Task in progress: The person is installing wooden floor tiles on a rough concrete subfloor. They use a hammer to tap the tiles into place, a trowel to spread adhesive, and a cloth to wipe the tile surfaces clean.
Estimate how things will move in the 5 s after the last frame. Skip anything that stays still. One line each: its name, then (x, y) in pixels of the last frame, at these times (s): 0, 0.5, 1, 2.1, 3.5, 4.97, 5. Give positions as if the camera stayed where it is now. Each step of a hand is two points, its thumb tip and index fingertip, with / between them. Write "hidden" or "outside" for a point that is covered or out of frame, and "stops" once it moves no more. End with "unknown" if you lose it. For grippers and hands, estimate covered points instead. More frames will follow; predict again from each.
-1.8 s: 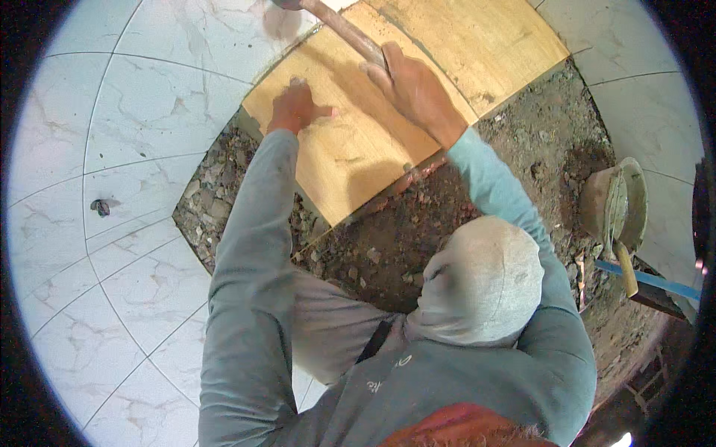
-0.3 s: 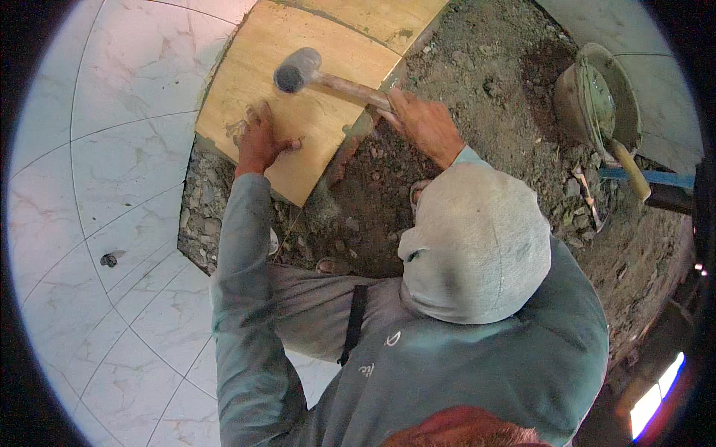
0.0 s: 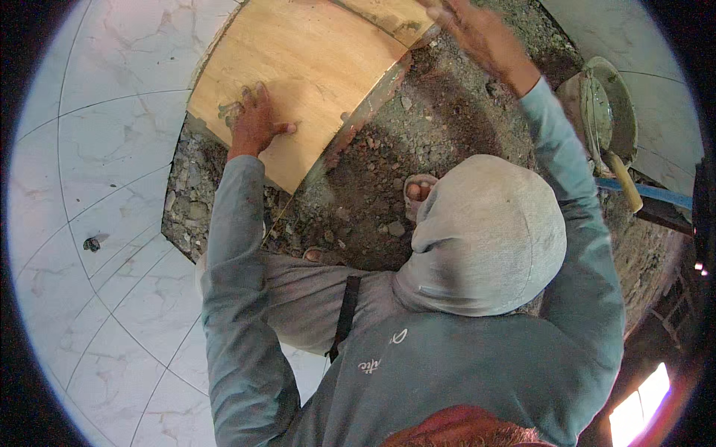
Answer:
rubber mallet with wooden handle: (431, 6) (441, 20) (449, 32) (440, 90) (479, 146) hidden hidden
trowel with yellow handle: (609, 159) (609, 159) (609, 159) (609, 159) (609, 159) (638, 162) (641, 167)
left hand: (290, 129)/(259, 84) (291, 129)/(259, 82) (298, 130)/(260, 85) (295, 131)/(259, 86) (259, 109)/(244, 84) (231, 109)/(215, 94) (226, 110)/(209, 94)
right hand: (434, 18)/(445, 8) outside (500, 72)/(509, 58) (467, 140)/(479, 129) (504, 182)/(513, 181) (631, 180)/(640, 170) (633, 181)/(641, 171)

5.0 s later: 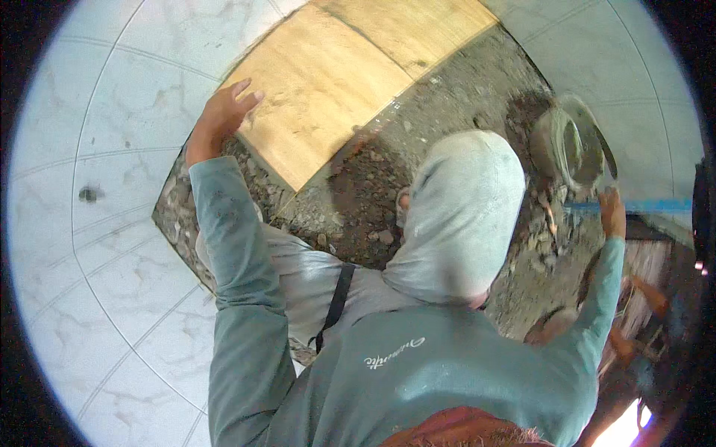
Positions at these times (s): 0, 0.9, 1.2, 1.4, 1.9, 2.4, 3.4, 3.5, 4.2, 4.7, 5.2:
trowel with yellow handle: (607, 173) outside outside (276, 10) (219, 65) (153, 150) (204, 89) (191, 102) (310, 1) outside (338, 9)
left hand: (258, 95)/(241, 82) (262, 160)/(246, 144) (254, 165)/(238, 147) (251, 167)/(235, 151) (246, 166)/(235, 156) (248, 164)/(243, 159) (242, 162)/(240, 158) (245, 160)/(247, 160) (240, 160)/(243, 165) (250, 149)/(251, 157) (243, 152)/(246, 157)
right hand: (601, 187)/(609, 179) outside outside (296, 4)/outside (244, 59)/(241, 50) (177, 143)/(174, 125) (220, 75)/(228, 70) (207, 99)/(212, 90) (314, 10)/(333, 7) outside/(344, 1) (345, 10)/(359, 14)

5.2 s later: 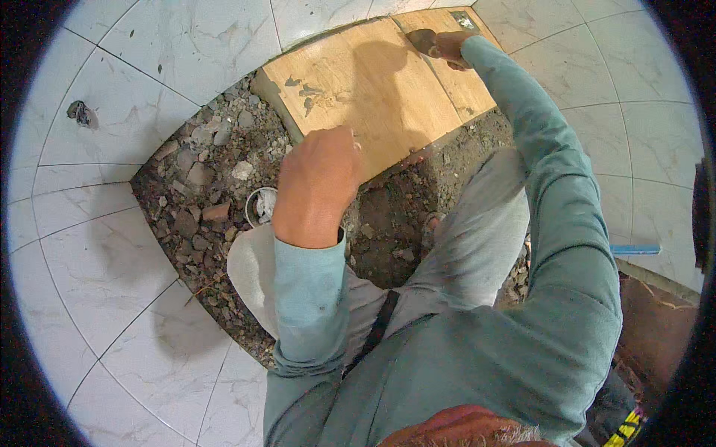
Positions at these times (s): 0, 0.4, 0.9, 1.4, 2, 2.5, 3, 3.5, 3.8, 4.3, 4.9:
rubber mallet with wooden handle: hidden hidden hidden hidden hidden (478, 219) (478, 196) (450, 157) (444, 154) (401, 93) (390, 41)
trowel with yellow handle: (430, 45) (468, 91) (490, 123) (525, 185) (526, 173) stops
left hand: (354, 144)/(342, 149) (354, 148)/(345, 144) (356, 147)/(344, 142) (357, 133)/(338, 122) (352, 108)/(343, 85) (356, 105)/(346, 84) (358, 103)/(351, 82) (357, 102)/(349, 83) (357, 102)/(350, 81) (356, 103)/(348, 84) (361, 102)/(353, 83)
right hand: (431, 47)/(441, 57) (473, 98)/(484, 105) (499, 135)/(501, 133) (512, 204)/(516, 198) (453, 145)/(455, 133) (488, 242)/(495, 240) (474, 211)/(480, 207) (459, 180)/(460, 171) (461, 173)/(464, 164) (422, 112)/(425, 103) (400, 66)/(403, 60)

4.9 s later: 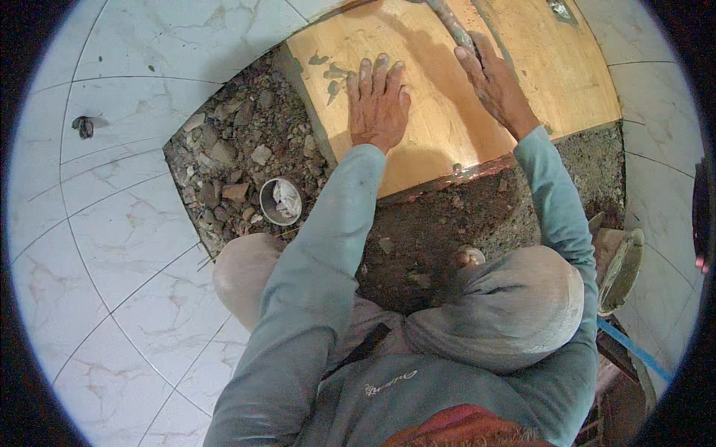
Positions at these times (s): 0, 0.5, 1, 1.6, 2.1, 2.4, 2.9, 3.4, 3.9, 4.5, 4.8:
rubber mallet with wooden handle: (445, 16) (388, 19) (375, 24) (411, 10) outside outside (426, 64) (456, 117) (502, 163) (500, 184) (521, 209)
left hand: (406, 91)/(398, 64) (407, 92)/(400, 65) (408, 92)/(399, 67) (400, 91)/(394, 64) (404, 91)/(393, 54) (401, 99)/(388, 53) (390, 92)/(384, 58) (384, 89)/(382, 52) (389, 88)/(383, 47) (396, 87)/(386, 47) (392, 89)/(378, 49)
right hand: (455, 51)/(464, 43) (417, 52)/(424, 35) (409, 53)/(418, 39) (433, 61)/(447, 57) (435, 45)/(445, 37) (441, 43)/(450, 30) (471, 135)/(479, 105) (488, 186)/(505, 158) (513, 225)/(519, 203) (510, 237)/(518, 220) (521, 256)/(533, 244)

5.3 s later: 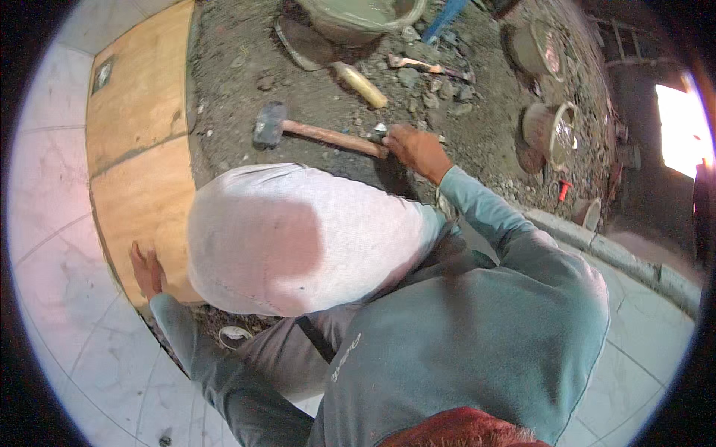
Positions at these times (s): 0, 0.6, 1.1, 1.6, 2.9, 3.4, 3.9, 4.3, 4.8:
left hand: (148, 249)/(133, 242) (115, 285)/(108, 278) (313, 390)/(306, 401) (430, 289)/(445, 295) unknown
right hand: (393, 145)/(393, 135) (455, 202)/(449, 192) outside (145, 97)/(151, 91) (341, 70)/(333, 60) (410, 186)/(411, 175) (450, 291)/(452, 281) (485, 240)/(484, 228) (476, 106)/(481, 106)

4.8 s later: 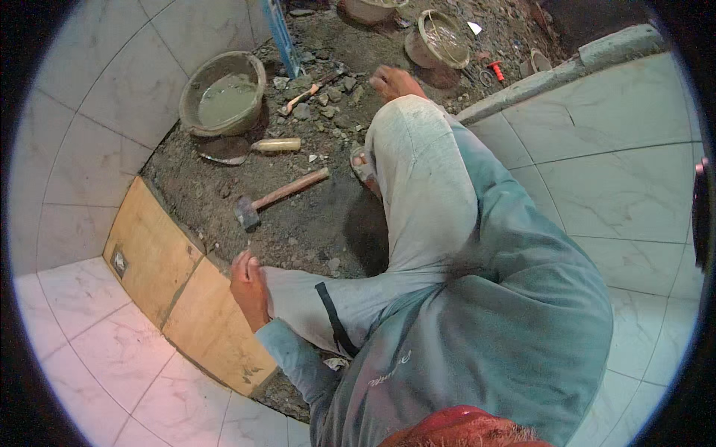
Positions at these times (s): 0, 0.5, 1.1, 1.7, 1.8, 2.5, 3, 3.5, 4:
bucket of wet mortar: (223, 95) (223, 95) (223, 95) (223, 95) (223, 95) (223, 95) (223, 95) (217, 93) (246, 78)
left hand: (250, 262)/(247, 255) (310, 174)/(301, 165) (333, 123)/(328, 107) (332, 119)/(328, 104) (334, 117)/(330, 103) (324, 122)/(319, 109) (257, 156)/(237, 169) stops
right hand: (370, 88)/(376, 83) (335, 1)/(336, 5) (343, 59)/(346, 61) (339, 70)/(342, 71) (341, 71)/(343, 71) (345, 61)/(350, 61) (344, 51)/(346, 50) (269, 56)/(265, 54) (292, 37)/(287, 38)

